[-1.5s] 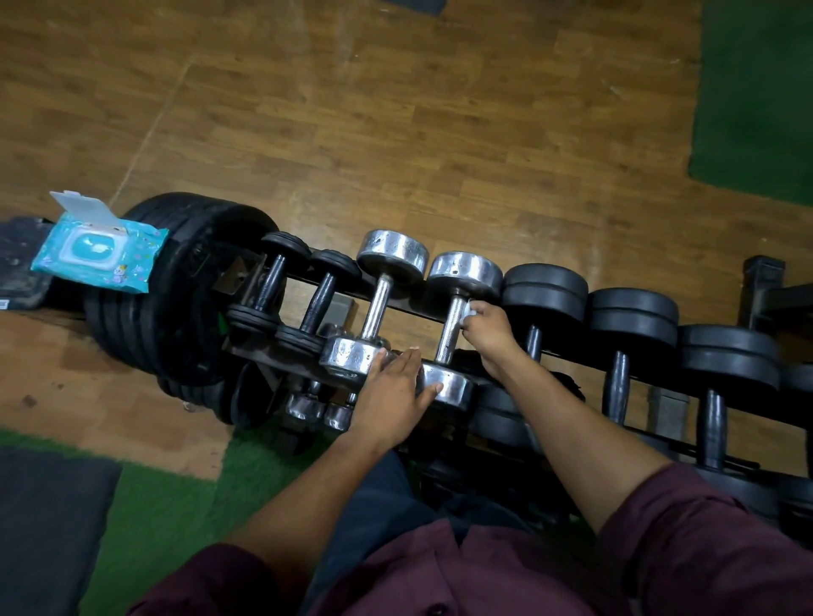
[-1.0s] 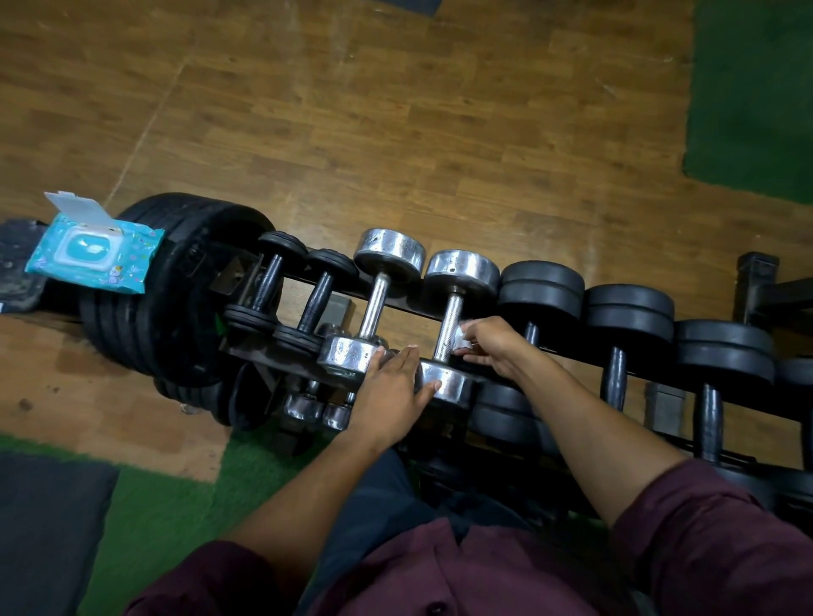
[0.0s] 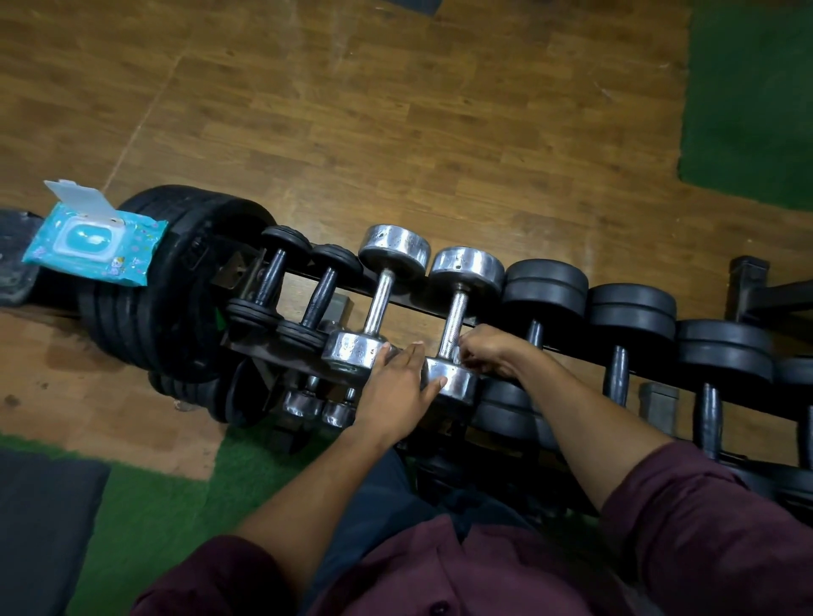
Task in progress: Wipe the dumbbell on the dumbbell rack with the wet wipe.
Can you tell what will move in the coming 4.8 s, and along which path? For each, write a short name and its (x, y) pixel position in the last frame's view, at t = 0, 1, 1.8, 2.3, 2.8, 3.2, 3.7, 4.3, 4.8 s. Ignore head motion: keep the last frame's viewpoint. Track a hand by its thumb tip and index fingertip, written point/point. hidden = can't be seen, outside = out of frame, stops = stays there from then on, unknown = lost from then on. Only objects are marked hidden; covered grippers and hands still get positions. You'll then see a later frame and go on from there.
white wet wipe: (456, 354) hidden hidden hidden (461, 356) (460, 356) (467, 320) stops
right hand: (472, 360)/(463, 358) (453, 303)/(451, 305) (439, 331)/(440, 336) (440, 348)/(439, 355) (476, 361)/(464, 359) (466, 355)/(454, 348) (465, 331)/(455, 313) (467, 321)/(463, 306) (466, 328)/(457, 309)

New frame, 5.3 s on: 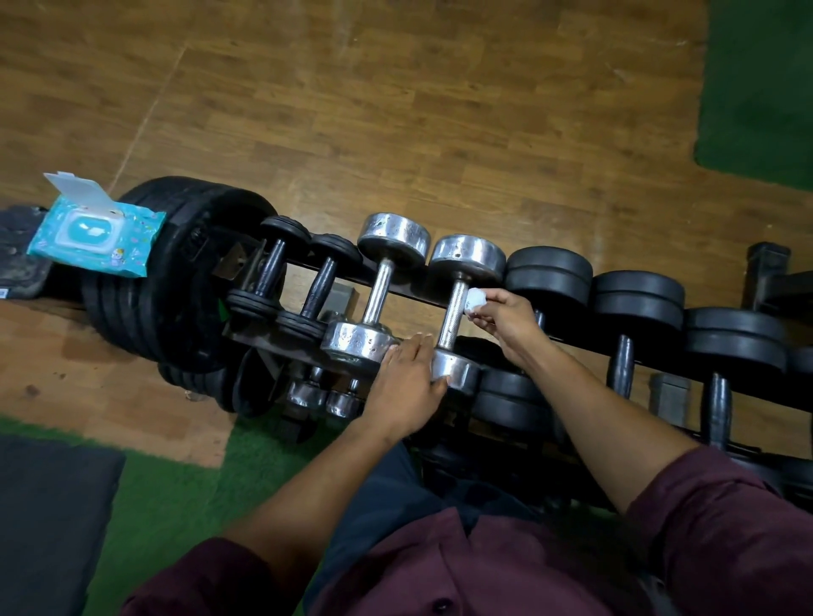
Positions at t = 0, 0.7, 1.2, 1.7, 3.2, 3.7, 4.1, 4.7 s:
white wet wipe: (474, 300) (525, 337) (520, 353) (516, 363) (539, 316) (535, 318) (553, 326) (552, 349)
left hand: (446, 372)/(429, 329) (496, 413)/(499, 362) (500, 416)/(500, 362) (497, 419)/(499, 363) (537, 411)/(488, 363) stops
right hand: (475, 315)/(471, 300) (541, 338)/(520, 329) (522, 354)/(517, 348) (527, 369)/(513, 364) (565, 339)/(550, 326) (570, 339)/(549, 326) (564, 341)/(557, 343) (558, 353)/(560, 372)

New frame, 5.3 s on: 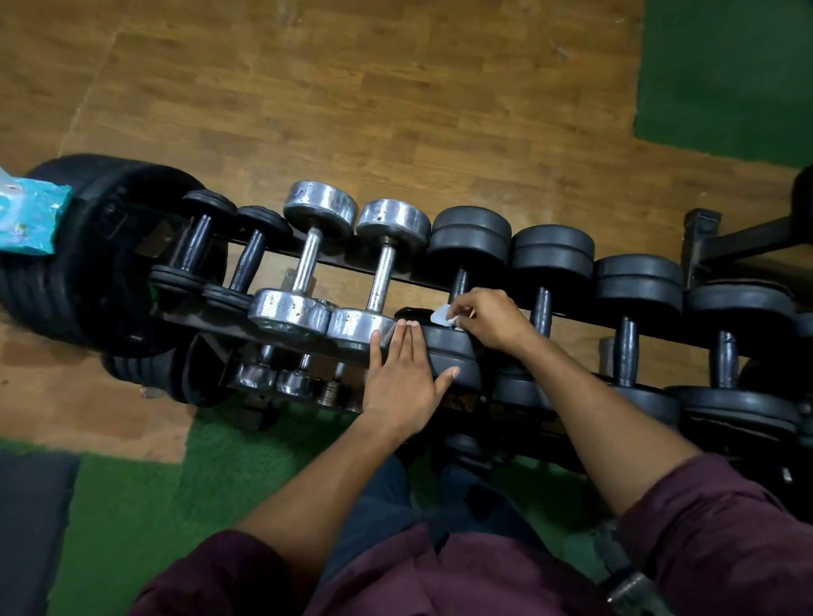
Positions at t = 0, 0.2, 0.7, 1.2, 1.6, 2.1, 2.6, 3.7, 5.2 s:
white wet wipe: (443, 316) (448, 319) (472, 313) (476, 283) (471, 299) (443, 319) (473, 306) hidden (454, 325)
right hand: (456, 321)/(449, 321) (462, 326)/(458, 326) (471, 326)/(470, 324) (476, 296)/(474, 279) (475, 307)/(461, 290) (467, 333)/(462, 326) (474, 309)/(463, 303) (445, 292)/(444, 292) (462, 326)/(451, 328)

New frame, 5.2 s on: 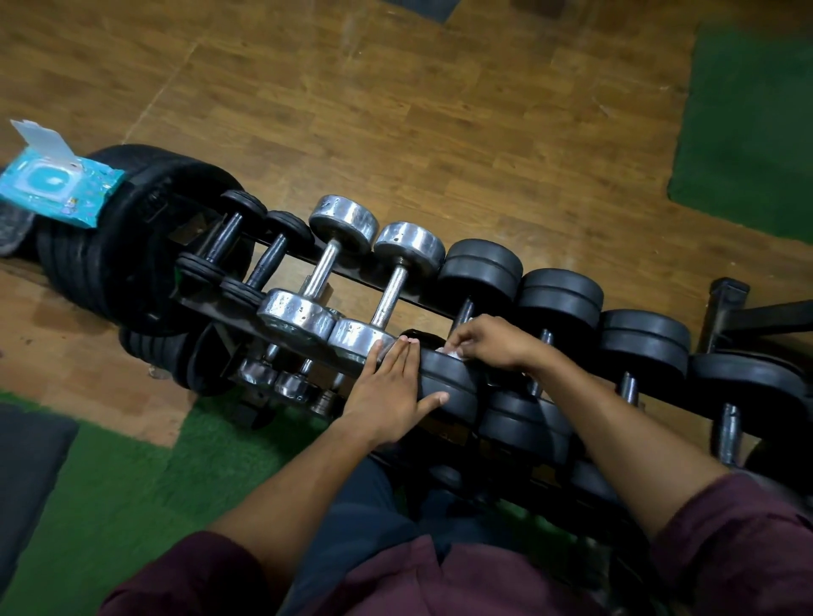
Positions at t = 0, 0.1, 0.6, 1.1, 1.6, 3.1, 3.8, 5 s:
white wet wipe: (451, 352) (466, 357) (526, 382) (531, 381) (529, 381) (526, 371) (529, 362) (540, 341)
left hand: (444, 390)/(413, 337) (445, 390)/(416, 338) (491, 450)/(499, 388) (490, 468)/(505, 396) (492, 471)/(514, 404) (546, 433)/(502, 375) stops
right hand: (459, 354)/(448, 354) (480, 363)/(468, 360) (531, 384)/(522, 381) (552, 384)/(540, 381) (546, 380)/(523, 369) (547, 380)/(529, 375) (545, 369)/(529, 366) (569, 358)/(549, 351)

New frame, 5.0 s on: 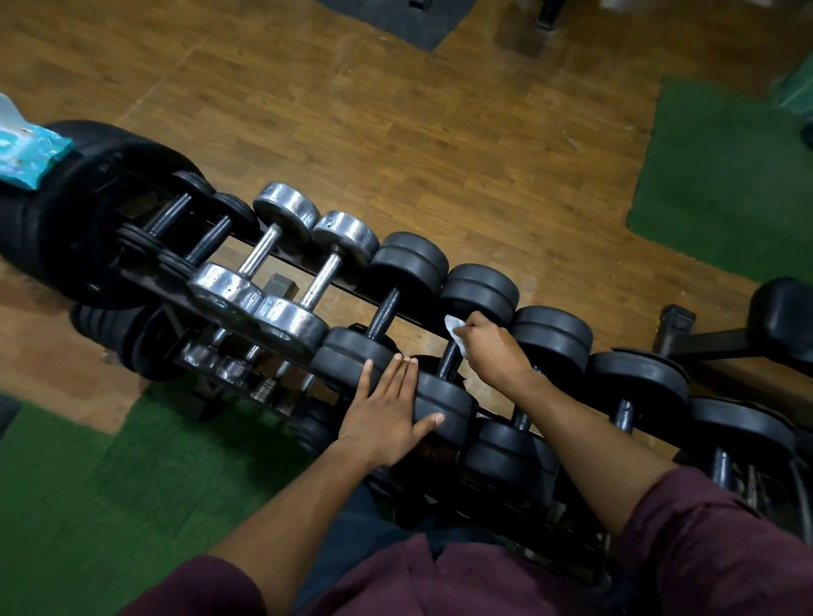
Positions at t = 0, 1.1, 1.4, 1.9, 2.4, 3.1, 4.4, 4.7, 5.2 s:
white wet wipe: (455, 330) (469, 345) (470, 341) (459, 375) (460, 356) (441, 351) hidden hidden (440, 373)
right hand: (479, 347)/(462, 340) (474, 357)/(471, 356) (482, 352)/(472, 360) (464, 380)/(456, 383) (463, 366)/(462, 355) (466, 380)/(452, 365) (444, 342)/(446, 343) (434, 368)/(434, 366) (454, 377)/(449, 376)

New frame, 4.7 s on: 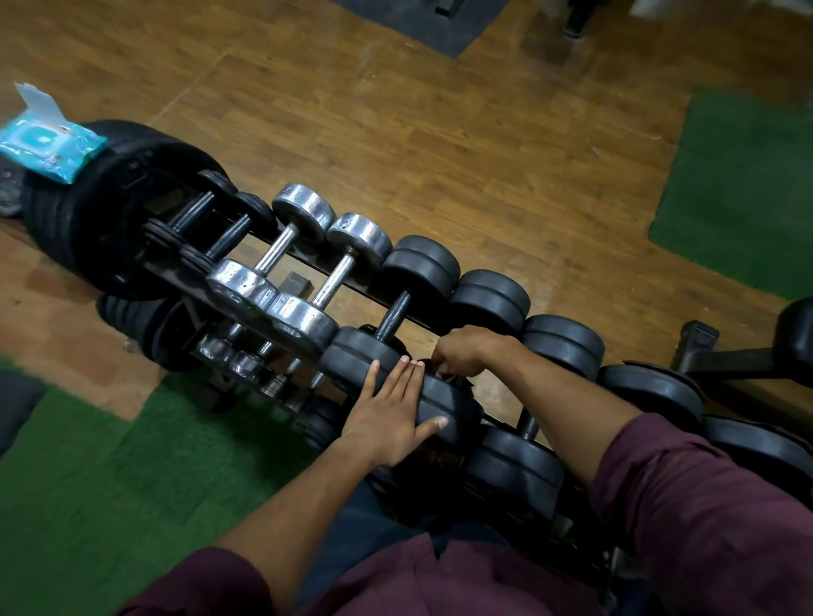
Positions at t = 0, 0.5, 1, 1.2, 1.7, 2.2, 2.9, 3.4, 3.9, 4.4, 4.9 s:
white wet wipe: hidden (445, 377) (521, 369) (539, 390) (524, 417) (537, 418) (538, 391) (555, 397) (548, 404) (544, 431) (542, 438)
left hand: (445, 414)/(418, 360) (444, 415)/(418, 361) (465, 490)/(484, 430) (468, 499)/(489, 437) (505, 500)/(505, 431) (530, 478)/(498, 413) stops
right hand: (439, 372)/(440, 370) (459, 382)/(454, 381) (513, 369)/(510, 366) (533, 388)/(530, 387) (533, 427)/(520, 421) (539, 413)/(525, 406) (563, 419)/(544, 408) (564, 402)/(565, 410) (553, 416)/(549, 407) (551, 437)/(551, 435) (549, 449)/(554, 441)

